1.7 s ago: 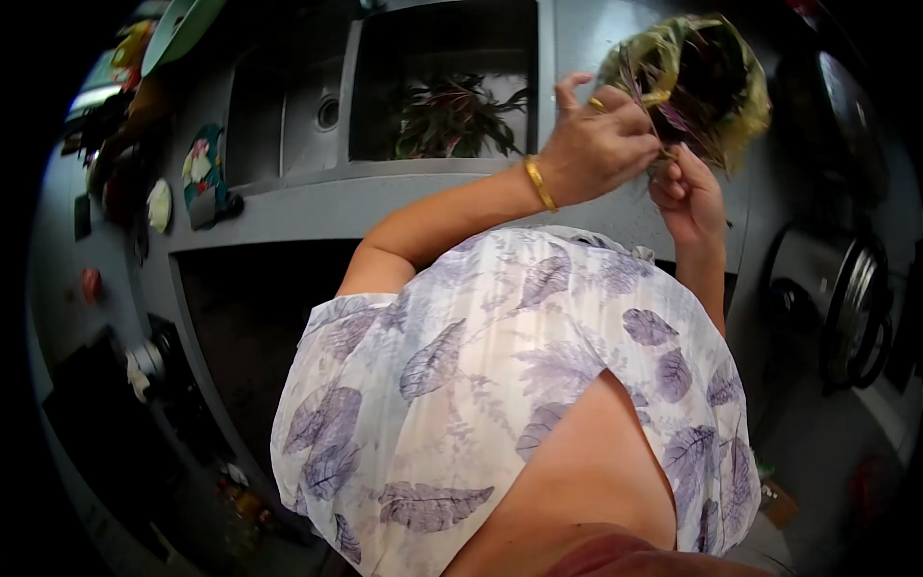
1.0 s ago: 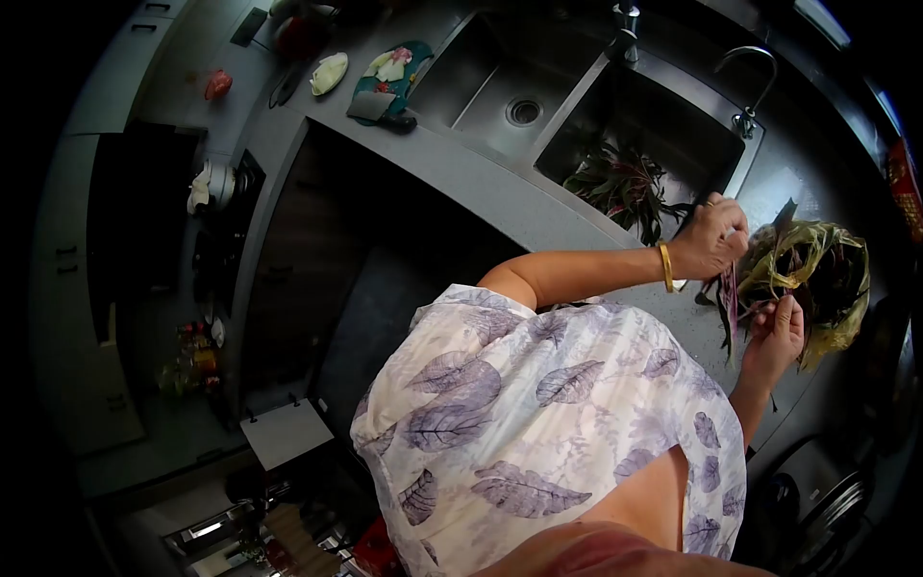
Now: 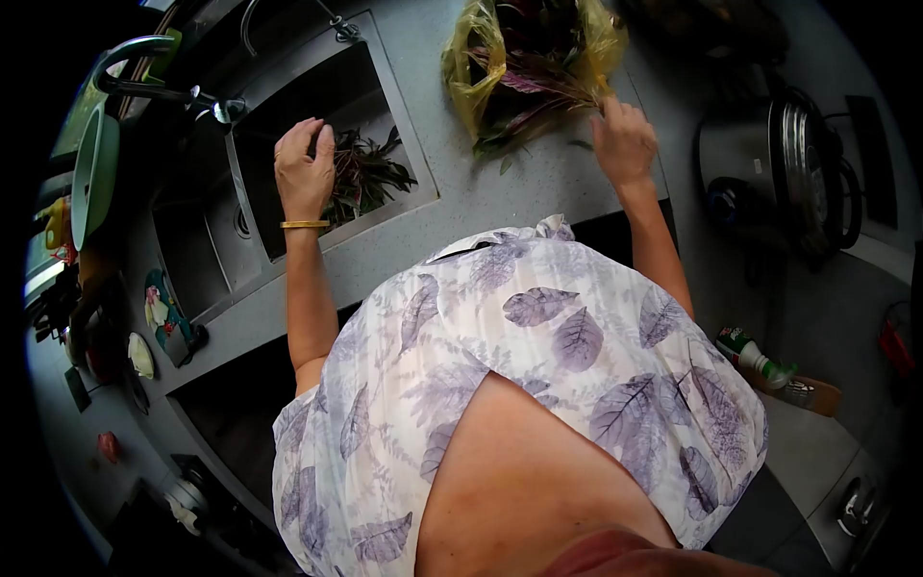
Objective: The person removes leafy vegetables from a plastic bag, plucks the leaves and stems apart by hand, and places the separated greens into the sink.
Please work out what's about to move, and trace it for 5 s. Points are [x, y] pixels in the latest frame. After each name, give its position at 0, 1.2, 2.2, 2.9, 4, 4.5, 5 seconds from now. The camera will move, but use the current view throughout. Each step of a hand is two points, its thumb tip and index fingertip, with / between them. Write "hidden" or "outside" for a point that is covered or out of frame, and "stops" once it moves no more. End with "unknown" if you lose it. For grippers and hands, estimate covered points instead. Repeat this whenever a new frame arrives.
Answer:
purple-green leafy sprig: [548, 87] [656, 72] [482, 149] [449, 193] hidden hidden hidden
purple-green leafy sprig: hidden [527, 188] [527, 188] [527, 188] [518, 174] [472, 175] [451, 198]
left hand: [327, 129]/[318, 122] [470, 110]/[473, 95] [470, 144]/[463, 136] [423, 143]/[417, 135] [431, 190]/[431, 189] [428, 155]/[433, 148] [425, 157]/[432, 153]
right hand: [595, 115]/[606, 111] [695, 76]/[680, 89] [492, 108]/[494, 127] [450, 144]/[452, 153] [516, 181]/[516, 177] [467, 169]/[466, 166] [449, 182]/[458, 183]

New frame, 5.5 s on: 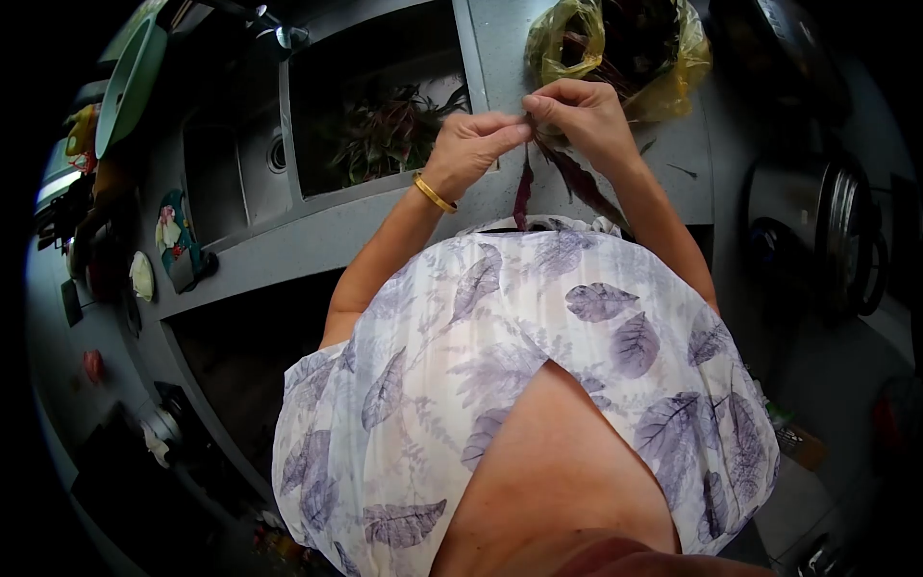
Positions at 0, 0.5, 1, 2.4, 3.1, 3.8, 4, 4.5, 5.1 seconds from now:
purple-green leafy sprig: [548, 166] [504, 164] [422, 116] hidden hidden hidden hidden hidden hidden
purple-green leafy sprig: hidden hidden hidden [632, 100] [557, 147] [495, 145] [433, 131] hidden hidden
left hand: [522, 133]/[527, 132] [495, 117]/[504, 116] [344, 88]/[350, 85] [443, 70]/[446, 60] [569, 102]/[570, 99] [498, 83]/[502, 87] [405, 64]/[411, 74] [353, 82]/[343, 79] [545, 101]/[542, 77]
right hand: [528, 102]/[528, 105] [513, 96]/[515, 100] [459, 90]/[461, 77] [687, 110]/[690, 107] [602, 89]/[597, 87] [541, 87]/[542, 86] [520, 74]/[517, 73] [618, 86]/[616, 80] [643, 114]/[644, 107]

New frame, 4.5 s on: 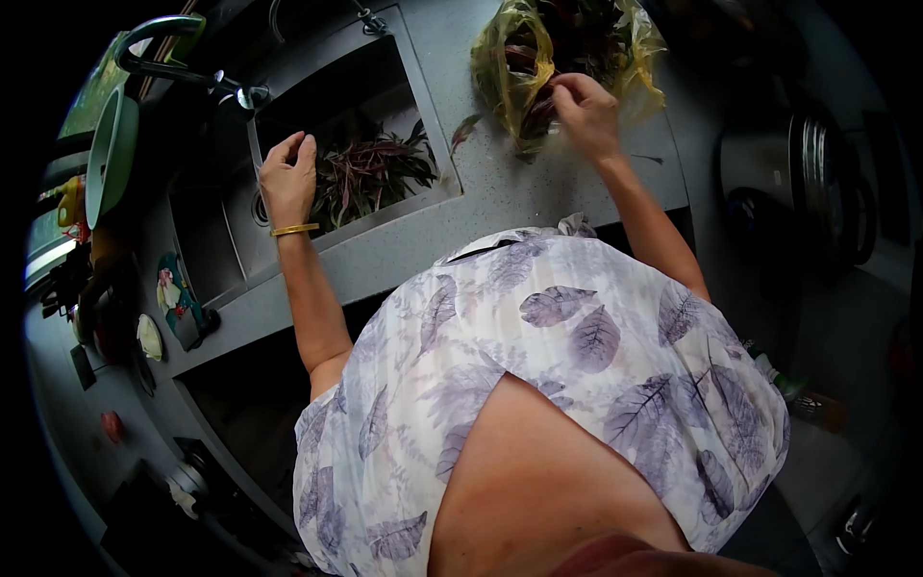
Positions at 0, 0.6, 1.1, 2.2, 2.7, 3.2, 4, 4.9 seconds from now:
purple-green leafy sprig: hidden [531, 97] [530, 86] [415, 160] [409, 160] hidden hidden hidden
purple-green leafy sprig: hidden hidden hidden hidden hidden [554, 95] [537, 81] [473, 124]
left hand: [307, 137]/[298, 135] [492, 119]/[484, 96] [434, 91]/[439, 78] [388, 119]/[384, 115] [396, 150]/[379, 144] [379, 175]/[372, 163] [425, 128]/[416, 111] [486, 117]/[485, 101]
right hand: [556, 88]/[554, 82] [589, 110]/[589, 102] [606, 73]/[608, 66] [409, 105]/[405, 99] [447, 105]/[441, 93] [610, 122]/[605, 111] [591, 92]/[593, 90] [523, 105]/[524, 97]

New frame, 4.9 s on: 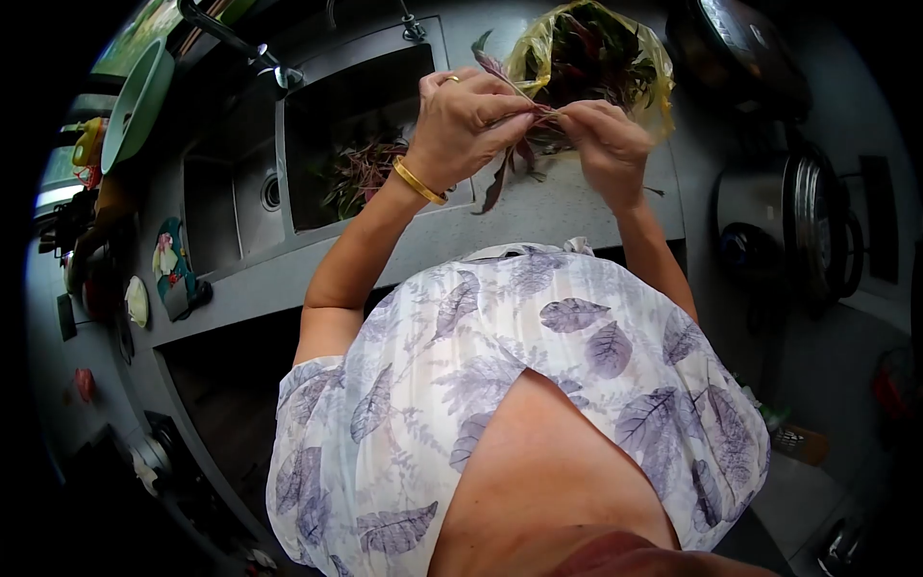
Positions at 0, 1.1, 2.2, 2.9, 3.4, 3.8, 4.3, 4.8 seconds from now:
purple-green leafy sprig: [513, 127] [413, 160] hidden hidden hidden hidden hidden hidden
purple-green leafy sprig: hidden hidden [569, 117] [536, 127] [483, 159] [395, 154] [387, 166] hidden
left hand: [527, 122]/[528, 108] [325, 126]/[321, 129] [427, 99]/[428, 95] [530, 111]/[536, 101] [485, 135]/[485, 128] [367, 118]/[369, 116] [351, 120]/[340, 122] [400, 122]/[385, 113]
right hand: [561, 118]/[563, 110] [476, 131]/[483, 119] [611, 124]/[615, 120] [571, 114]/[577, 109] [509, 123]/[513, 121] [447, 138]/[453, 124] [608, 140]/[611, 137] [621, 140]/[623, 139]

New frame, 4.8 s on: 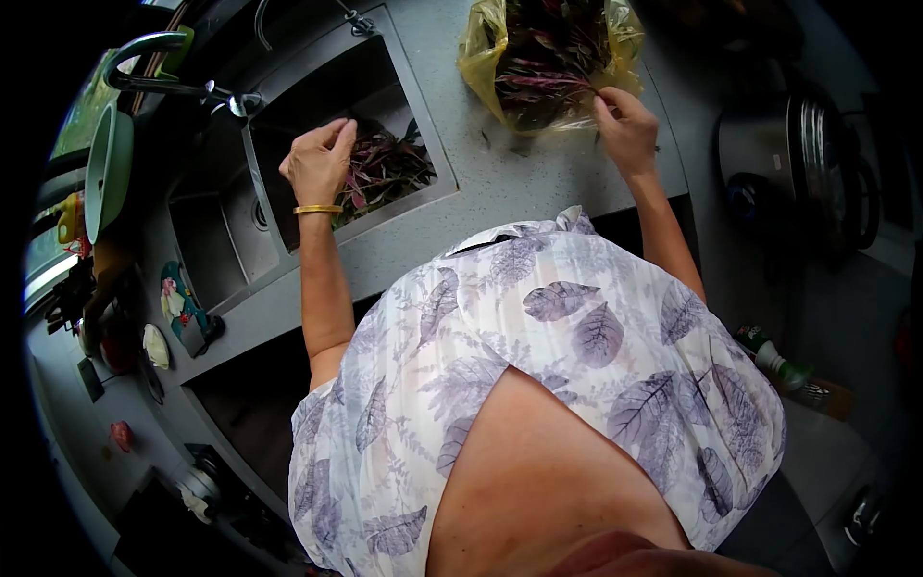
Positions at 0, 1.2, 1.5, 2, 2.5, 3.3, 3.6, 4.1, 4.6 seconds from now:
purple-green leafy sprig: [548, 84] [391, 135] [377, 154] [357, 166] hidden hidden hidden hidden hidden
purple-green leafy sprig: hidden hidden hidden hidden [556, 102] [556, 106] [536, 125] [462, 190] [410, 175]
left hand: [355, 128]/[340, 121] [398, 137]/[394, 132] [369, 150]/[368, 148] [305, 145]/[280, 139] [465, 99]/[465, 90] [549, 104]/[554, 88] [525, 114]/[528, 101] [443, 140]/[447, 149] [380, 139]/[387, 146]
right hand: [597, 97]/[599, 95] [428, 122]/[421, 116] [398, 138]/[394, 135] [406, 161]/[398, 144] [604, 115]/[605, 109] [609, 97]/[611, 93] [569, 102]/[571, 97] [445, 118]/[450, 113] [420, 120]/[420, 115]

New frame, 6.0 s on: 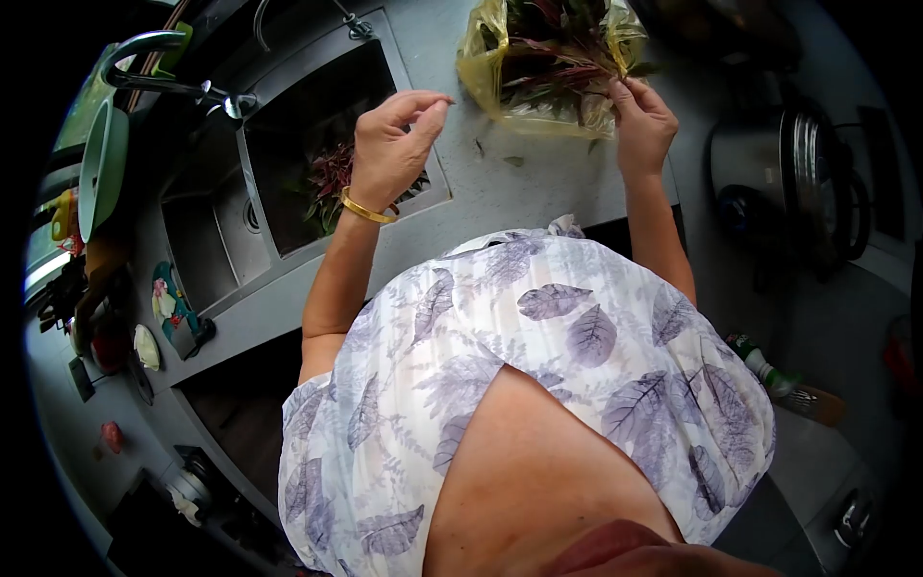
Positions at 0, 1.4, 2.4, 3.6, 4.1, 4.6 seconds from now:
yellow plastic bag of greens: [549, 61] [549, 61] [549, 61] [535, 78] stops
purple-green leafy sprig: [574, 69] [325, 156] hidden hidden hidden hidden
left hand: [445, 108]/[453, 102] [292, 188]/[296, 182] [493, 180]/[495, 175] [481, 154]/[510, 120] [483, 172]/[502, 129] [422, 84]/[426, 68]
right hand: [616, 79]/[614, 77] [353, 143]/[365, 153] [610, 90]/[603, 76] [589, 110]/[595, 89] [582, 90]/[588, 88] [633, 69]/[636, 62]

